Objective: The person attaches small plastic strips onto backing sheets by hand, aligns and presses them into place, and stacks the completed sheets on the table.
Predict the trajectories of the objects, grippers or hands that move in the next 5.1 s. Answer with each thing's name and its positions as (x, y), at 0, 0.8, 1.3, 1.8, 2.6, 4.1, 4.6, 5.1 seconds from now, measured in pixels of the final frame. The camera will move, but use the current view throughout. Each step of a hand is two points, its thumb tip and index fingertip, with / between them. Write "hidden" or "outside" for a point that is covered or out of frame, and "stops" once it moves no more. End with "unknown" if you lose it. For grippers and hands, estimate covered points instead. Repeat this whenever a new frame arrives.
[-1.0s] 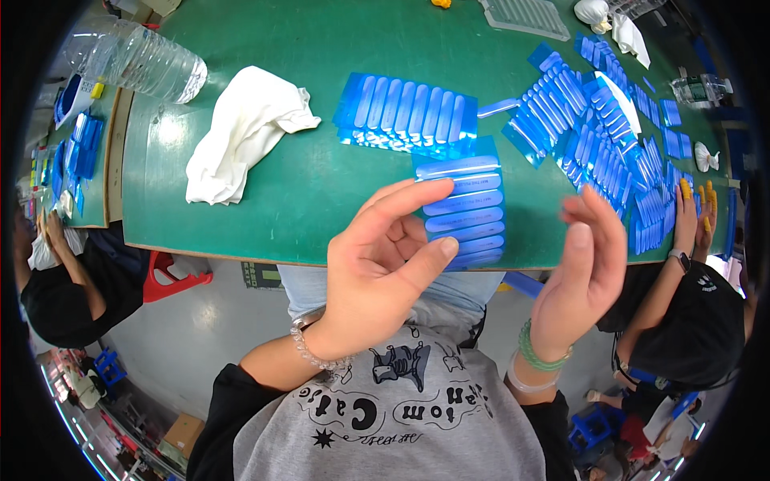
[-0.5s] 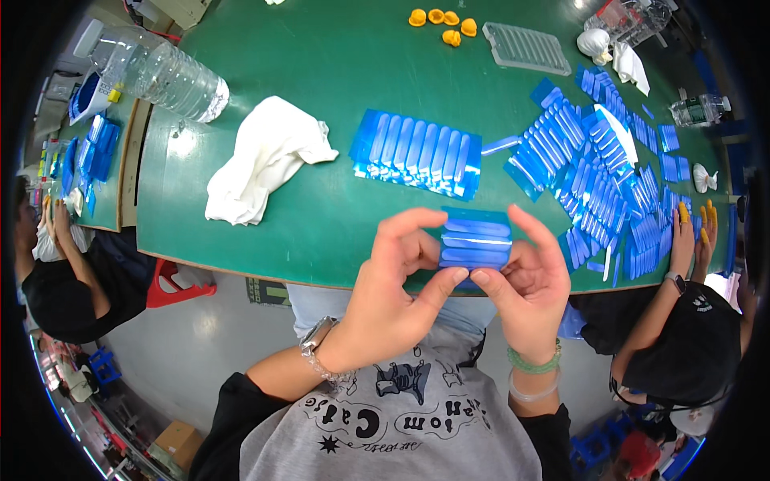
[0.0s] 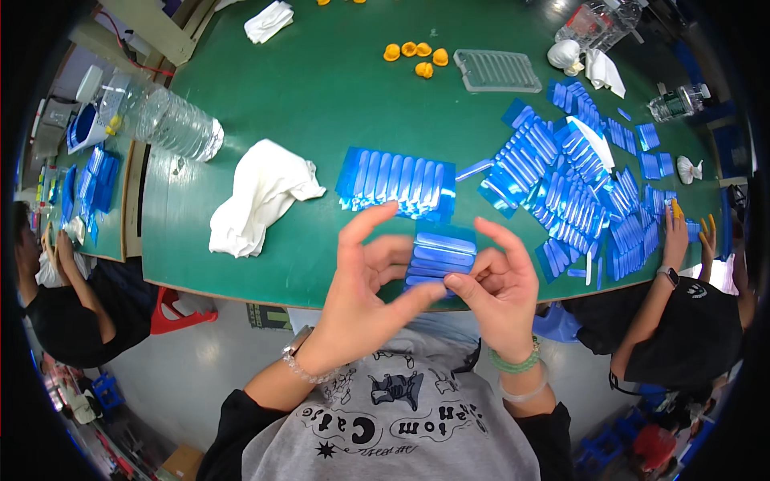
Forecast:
blue backing sheet with strips: (440, 259) (435, 245) (377, 186) stops
blue backing sheet with strips: hidden (559, 206) (559, 206) (505, 241) (457, 235) (467, 193) (471, 191) (496, 240)
left hand: (437, 278)/(395, 207) (414, 278)/(389, 191) (352, 184)/(358, 114) (491, 259)/(514, 183) (448, 255)/(457, 189) (457, 282)/(464, 194) (464, 272)/(462, 187) (470, 276)/(478, 212)
right hand: (449, 290)/(476, 221) (471, 235)/(489, 185) (549, 224)/(577, 184) (511, 273)/(524, 219) (558, 210)/(561, 206) (522, 270)/(561, 206) (509, 267)/(559, 214) (525, 279)/(551, 176)

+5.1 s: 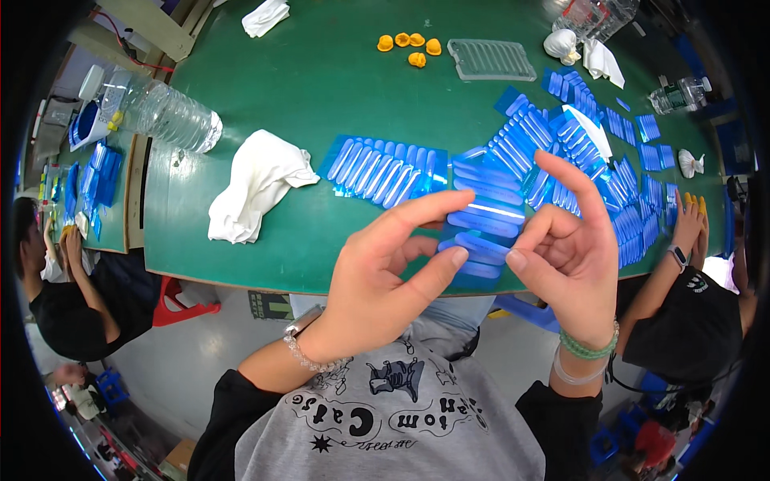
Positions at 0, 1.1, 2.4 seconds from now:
blue backing sheet with strips: (484, 222) (449, 215) (459, 219)
left hand: (457, 258)/(464, 194) (432, 233)/(425, 184) (440, 255)/(427, 194)
right hand: (514, 262)/(541, 159) (539, 223)/(576, 157) (483, 221)/(503, 197)

